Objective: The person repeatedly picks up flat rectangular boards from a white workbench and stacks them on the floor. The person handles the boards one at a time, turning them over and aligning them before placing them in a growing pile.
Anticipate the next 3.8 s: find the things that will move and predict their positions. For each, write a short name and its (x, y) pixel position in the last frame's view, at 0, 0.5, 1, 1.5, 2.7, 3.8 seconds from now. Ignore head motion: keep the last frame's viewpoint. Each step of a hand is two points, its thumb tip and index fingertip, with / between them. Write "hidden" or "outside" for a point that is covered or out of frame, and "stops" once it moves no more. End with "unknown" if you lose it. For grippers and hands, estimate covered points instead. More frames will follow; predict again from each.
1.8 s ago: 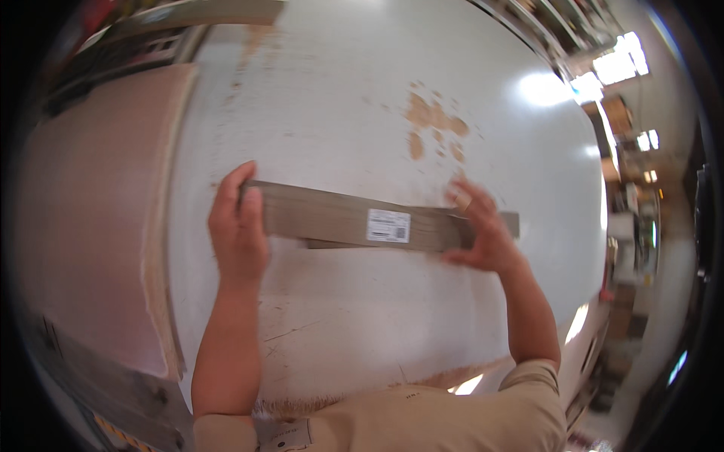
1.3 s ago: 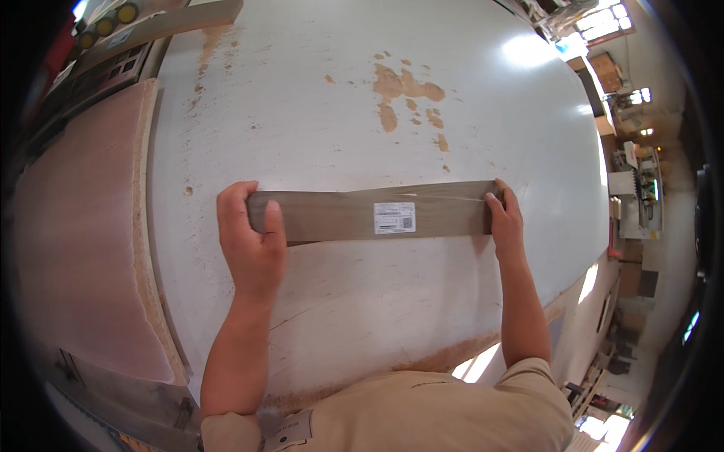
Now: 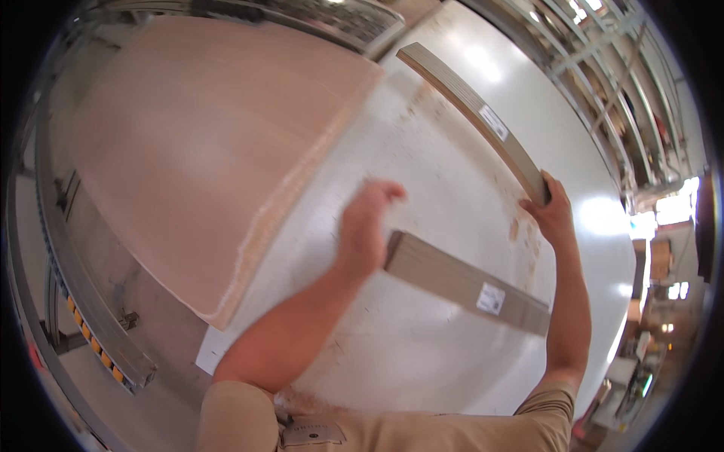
gray-brown board with white label: (481, 113) (486, 281) (479, 278) (466, 273) (468, 254) (466, 254)
gray-brown board with white label: hidden hidden hidden hidden (408, 35) (490, 124)
left hand: (379, 193)/(400, 194) (421, 226)/(432, 223) (408, 203)/(422, 225) (378, 170)/(426, 210) (436, 229)/(433, 212) (363, 157)/(398, 153)
right hand: (523, 205)/(543, 173) (518, 334)/(545, 295) (522, 321)/(531, 280) (515, 318)/(530, 275) (507, 310)/(524, 269) (550, 234)/(563, 193)

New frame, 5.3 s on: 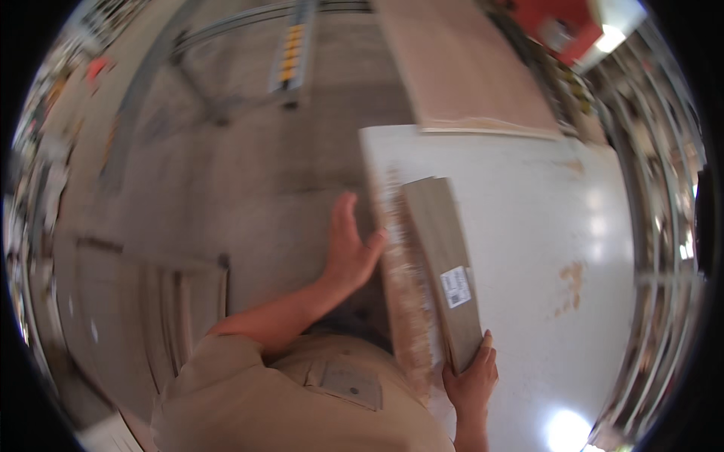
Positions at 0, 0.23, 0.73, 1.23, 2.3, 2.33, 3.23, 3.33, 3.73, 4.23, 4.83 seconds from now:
gray-brown board with white label: (448, 269) (371, 284) (360, 320) (322, 331) (228, 220) (217, 238) (116, 366) (115, 373) (102, 379) (97, 384) (87, 373)
left hand: (379, 232)/(348, 201) (380, 303)/(359, 281) (384, 318)/(383, 294) (321, 309)/(334, 292) (220, 242)/(236, 228) (221, 246)/(236, 234) (125, 357)/(130, 338) (122, 365)/(128, 344) (100, 376)/(104, 359) (83, 363)/(91, 362) (89, 358)/(91, 351)
right hand: (449, 360)/(486, 327) (414, 357)/(445, 320) (378, 396)/(411, 356) (399, 399)/(394, 359) (545, 193)/(554, 182) (544, 195)/(551, 183) (203, 411)/(167, 375) (201, 413)/(163, 380) (146, 407)/(122, 363) (94, 378)/(101, 376) (94, 375)/(96, 370)

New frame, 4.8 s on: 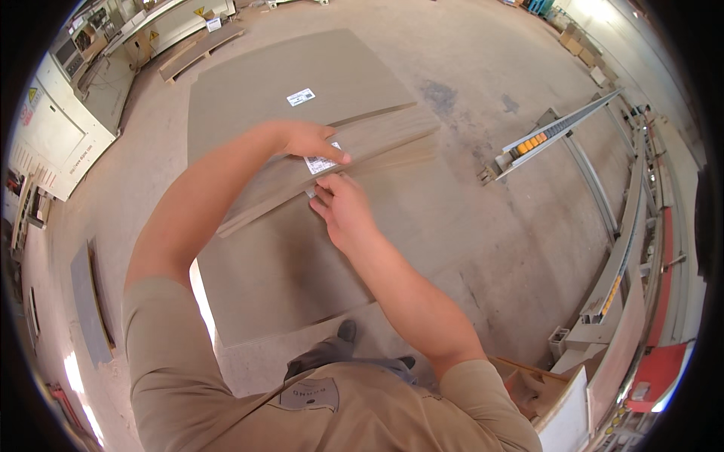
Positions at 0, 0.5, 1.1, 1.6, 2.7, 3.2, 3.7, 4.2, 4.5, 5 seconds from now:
gray-brown board with white label: (326, 164) (324, 166) (332, 126) (288, 67) (266, 69) (275, 55) (275, 55) (275, 55) hidden hidden
left hand: (345, 160)/(330, 146) (338, 174)/(326, 161) (342, 149)/(318, 109) (303, 71)/(287, 61) (232, 107)/(246, 69) unknown
right hand: (321, 178)/(322, 175) (317, 189)/(320, 181) (313, 165)/(315, 142) (267, 84)/(275, 74) (343, 76)/(317, 47) (380, 206)/(365, 173) (520, 423)/(542, 414) (517, 444)/(531, 443) (509, 448)/(527, 445) outside

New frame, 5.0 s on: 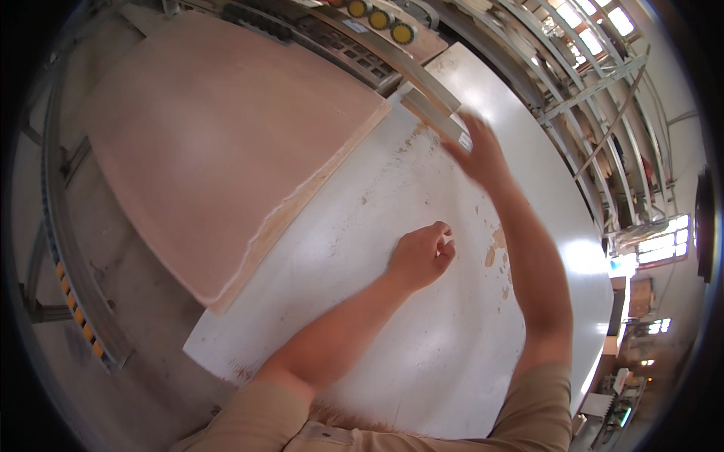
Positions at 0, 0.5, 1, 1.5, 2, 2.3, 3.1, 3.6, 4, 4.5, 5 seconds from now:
gray-brown board with white label: (447, 128) (447, 128) (454, 141) (463, 271) (458, 285) (458, 285) (458, 285) hidden hidden hidden hidden
gray-brown board with white label: (390, 54) (442, 97) (449, 115) (449, 246) (460, 268) (460, 268) (460, 268) hidden hidden hidden hidden
gray-brown board with white label: hidden hidden hidden (386, 49) (386, 49) (401, 56) (471, 259) (462, 261) stops
left hand: (448, 247)/(446, 243) (447, 250)/(448, 250) (443, 248)/(445, 248) (415, 194)/(406, 174) (431, 207)/(425, 199) (430, 198)/(436, 188) (431, 192)/(437, 187) (432, 209)/(433, 197) (435, 218)/(442, 202) (434, 215)/(437, 210) (437, 215)/(437, 211)
right hand: (447, 145)/(458, 112) (488, 166)/(496, 134) (474, 166)/(485, 135) (468, 288)/(486, 255) (440, 91)/(455, 64) (436, 105)/(449, 76) (522, 330)/(532, 289) (492, 314)/(512, 279) stops

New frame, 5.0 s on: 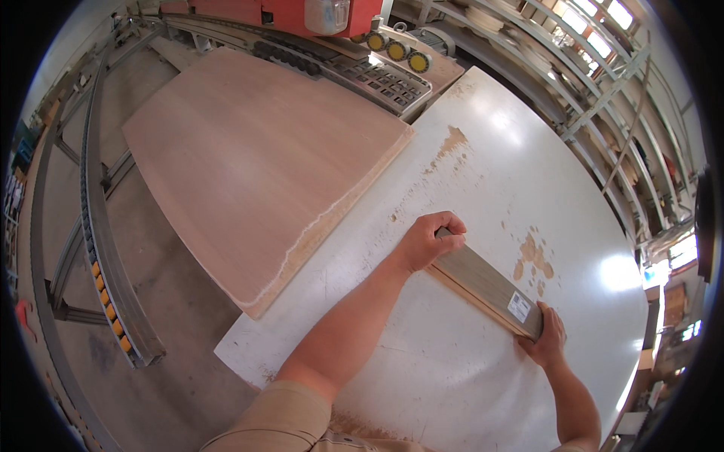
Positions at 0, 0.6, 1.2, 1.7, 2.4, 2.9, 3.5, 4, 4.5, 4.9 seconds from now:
gray-brown board with white label: hidden (370, 61) (391, 76) (483, 241) (488, 279) (490, 284) stops
gray-brown board with white label: hidden hidden hidden hidden hidden hidden hidden hidden (375, 65) (395, 71)
left hand: (459, 240)/(460, 236) (461, 236)/(465, 228) (427, 185)/(439, 192) (391, 169)/(412, 166) (457, 234)/(460, 241) (460, 236)/(460, 246) (461, 236)/(460, 246) (462, 236)/(462, 246) (467, 238)/(466, 247) (471, 238)/(470, 245)
right hand: (522, 338)/(540, 303) (536, 343)/(535, 305) (446, 131)/(460, 110) (555, 323)/(565, 285) (522, 335)/(532, 291) (500, 283)/(505, 265) (516, 275)/(514, 264) (514, 278)/(515, 265) (438, 117)/(444, 93) (449, 122)/(450, 93)

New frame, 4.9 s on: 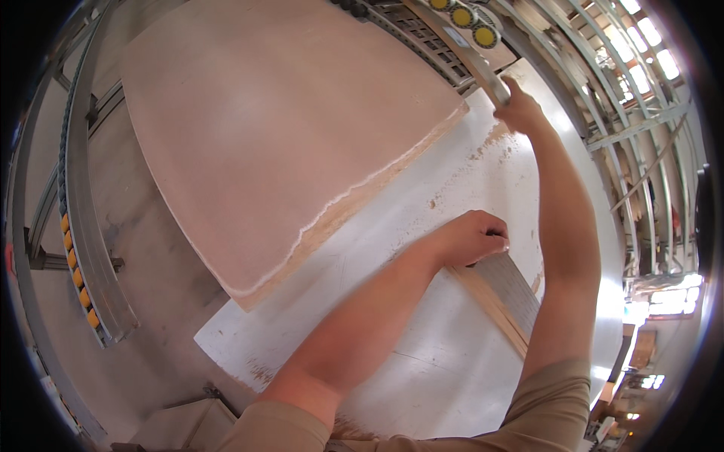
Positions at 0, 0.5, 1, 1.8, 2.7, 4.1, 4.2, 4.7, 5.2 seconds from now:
gray-brown board with white label: (458, 43) (553, 223) (554, 251) (530, 310) (488, 373) outside outside (330, 444) outside
left hand: (507, 245)/(502, 252) (489, 233)/(486, 242) (463, 160)/(484, 184) (497, 235)/(497, 235) (441, 284)/(444, 261) outside outside/(346, 449) (333, 435)/(345, 417) outside
right hand: (497, 112)/(503, 83) (584, 320)/(553, 288) (556, 361)/(563, 329) (541, 368)/(559, 326) (503, 420)/(514, 375) outside outside (364, 447)/(371, 419) outside

